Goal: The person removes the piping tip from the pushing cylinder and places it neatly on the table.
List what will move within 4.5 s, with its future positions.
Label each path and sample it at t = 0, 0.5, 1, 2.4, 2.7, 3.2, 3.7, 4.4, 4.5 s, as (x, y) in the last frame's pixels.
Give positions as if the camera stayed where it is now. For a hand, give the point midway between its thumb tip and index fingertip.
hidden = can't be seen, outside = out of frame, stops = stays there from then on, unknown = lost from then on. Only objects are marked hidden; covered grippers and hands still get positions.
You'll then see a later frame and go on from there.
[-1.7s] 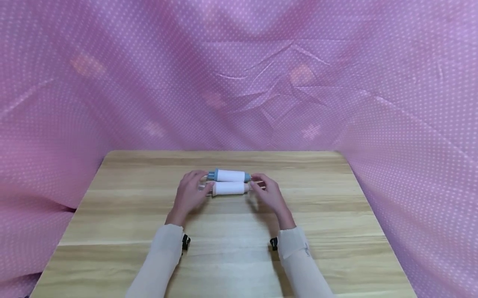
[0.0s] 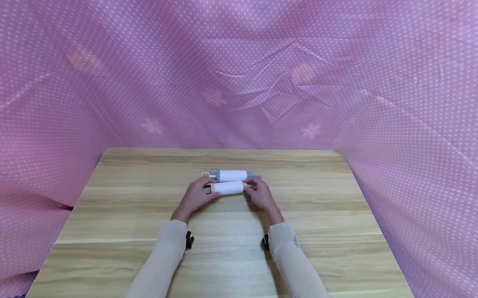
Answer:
white piping syringe barrel with pink collar: (227, 188) (227, 187) (229, 188) (233, 185) (234, 185) (233, 183) (234, 185) (238, 186) (238, 186)
pink screw-on retaining ring: (245, 187) (246, 186) (247, 186) (255, 185) (256, 184) (256, 183) (258, 184) (261, 186) (261, 186)
right hand: (241, 185) (241, 184) (244, 185) (250, 182) (251, 182) (250, 182) (252, 182) (257, 181) (256, 182)

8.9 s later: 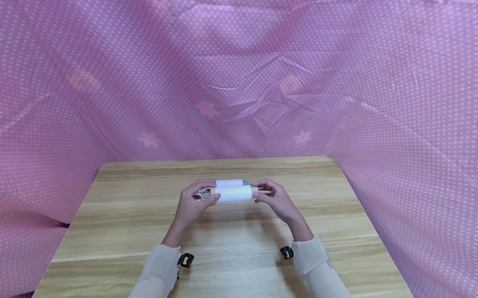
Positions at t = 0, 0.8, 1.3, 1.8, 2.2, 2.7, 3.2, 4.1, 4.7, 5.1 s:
white piping syringe barrel with pink collar: (232, 194) (226, 194) (221, 199) (216, 204) (217, 207) (219, 204) (217, 203) (213, 201) (221, 207) (221, 207)
left hand: (214, 191) (209, 190) (205, 193) (205, 198) (204, 200) (206, 198) (204, 197) (204, 195) (202, 188) (210, 188)

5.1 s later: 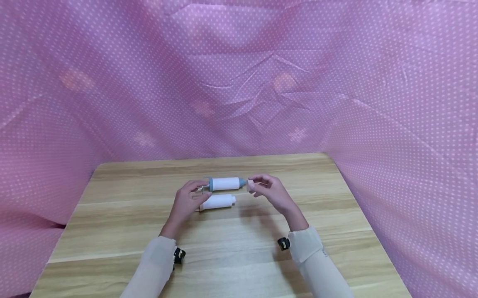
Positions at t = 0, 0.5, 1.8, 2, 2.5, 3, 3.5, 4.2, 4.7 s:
pink screw-on retaining ring: (251, 186) (245, 186) (235, 189) stops
left hand: (207, 188) (218, 187) (232, 189) (233, 189) (232, 190) (230, 187) stops
right hand: (246, 182) (240, 183) (231, 187) (230, 187) (232, 187) (239, 190) (243, 188) stops

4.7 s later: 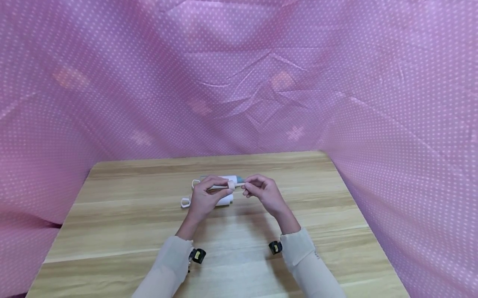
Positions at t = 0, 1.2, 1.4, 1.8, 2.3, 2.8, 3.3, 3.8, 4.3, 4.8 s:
pink screw-on retaining ring: (231, 185) (233, 185) (233, 185) (234, 185) (234, 184) (236, 185) (235, 183) (236, 184) (238, 183) (247, 185)
slender pink piping tip: (240, 185) (239, 183) (239, 184) (237, 184) (230, 185) (229, 186) (228, 185) (228, 186) (231, 184) (237, 186)
right hand: (241, 184) (237, 183) (237, 183) (237, 184) (237, 183) (235, 183) (234, 182) (231, 183) (234, 181) (243, 182)

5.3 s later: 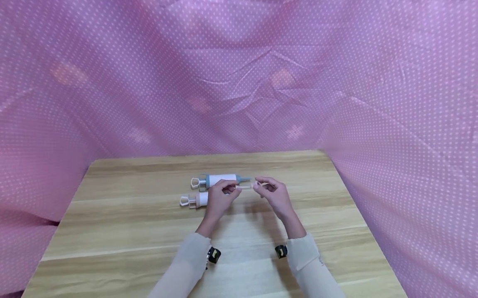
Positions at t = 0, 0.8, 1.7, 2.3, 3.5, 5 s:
pink screw-on retaining ring: (256, 185) (267, 188) (269, 193) (268, 198) (267, 199) hidden
slender pink piping tip: (243, 187) (253, 189) (254, 194) (253, 198) stops
left hand: (236, 185) (244, 188) (247, 193) (248, 196) (246, 195) (206, 175)
right hand: (252, 182) (262, 186) (264, 191) (262, 197) (261, 193) (239, 177)

